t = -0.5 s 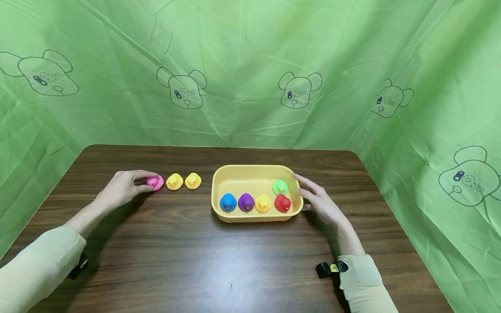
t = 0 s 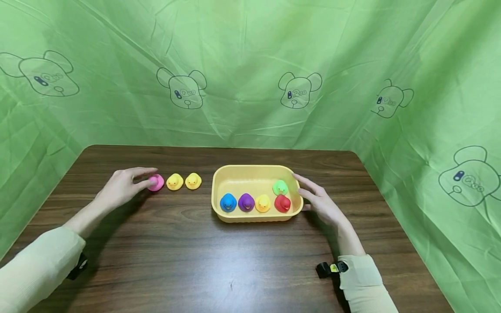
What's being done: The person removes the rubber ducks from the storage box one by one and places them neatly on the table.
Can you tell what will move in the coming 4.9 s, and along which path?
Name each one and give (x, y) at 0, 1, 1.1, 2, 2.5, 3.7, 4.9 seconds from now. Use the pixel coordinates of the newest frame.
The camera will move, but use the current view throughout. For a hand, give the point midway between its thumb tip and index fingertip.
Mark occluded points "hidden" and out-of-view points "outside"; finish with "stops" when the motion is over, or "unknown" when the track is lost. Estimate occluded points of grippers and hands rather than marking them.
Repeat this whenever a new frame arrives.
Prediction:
left hand: (152, 177) (181, 158) (187, 157) (235, 158) (261, 161) (285, 175) (286, 188)

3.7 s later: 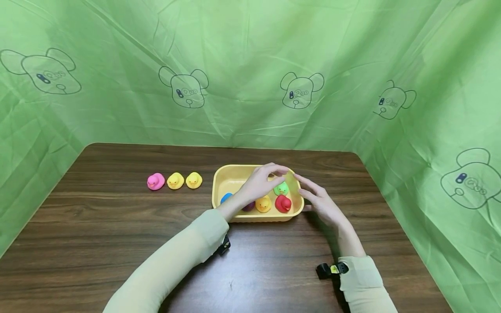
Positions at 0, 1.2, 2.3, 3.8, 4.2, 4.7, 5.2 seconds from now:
green rubber duck: (282, 189) (282, 188) (280, 189) (270, 184) (262, 182) (250, 181) (240, 180)
left hand: (286, 175) (287, 188) (285, 189) (274, 181) (265, 179) (254, 178) (243, 177)

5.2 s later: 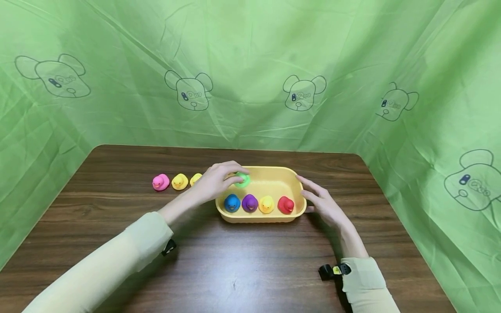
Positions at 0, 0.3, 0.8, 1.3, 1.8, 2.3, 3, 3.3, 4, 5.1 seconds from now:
green rubber duck: (243, 180) (235, 180) (221, 180) (203, 180) (182, 177) (163, 176) (147, 176) (144, 177) (141, 181) (141, 182)
left hand: (245, 177) (236, 177) (221, 177) (203, 177) (182, 176) (160, 174) (144, 174) (140, 175) (137, 180) (137, 182)

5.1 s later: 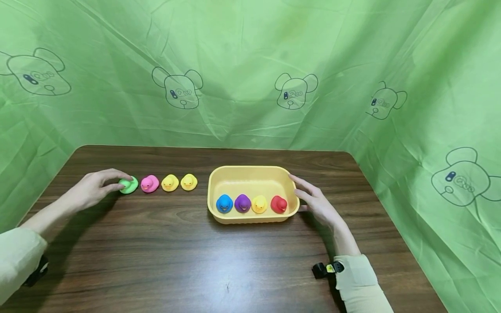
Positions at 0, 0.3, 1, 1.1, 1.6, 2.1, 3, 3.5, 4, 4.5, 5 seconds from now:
left hand: (124, 184) (124, 181) (145, 172) (149, 173) (179, 179) (203, 184) (229, 201) (228, 203) stops

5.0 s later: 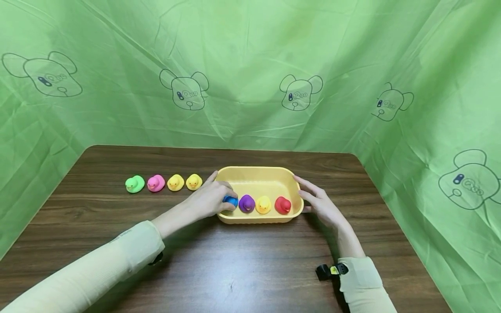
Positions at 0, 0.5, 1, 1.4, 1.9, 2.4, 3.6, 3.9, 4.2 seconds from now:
blue rubber duck: (230, 202) (231, 198) (231, 193) (225, 189) (213, 188) (200, 193) (193, 204) stops
left hand: (235, 206) (236, 200) (236, 196) (230, 191) (216, 190) (201, 195) (193, 207) stops

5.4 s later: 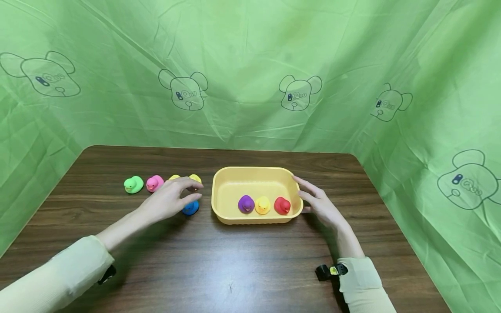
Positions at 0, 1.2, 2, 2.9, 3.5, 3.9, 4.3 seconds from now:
left hand: (198, 193) (243, 189) (250, 197) (251, 200) (251, 204) stops

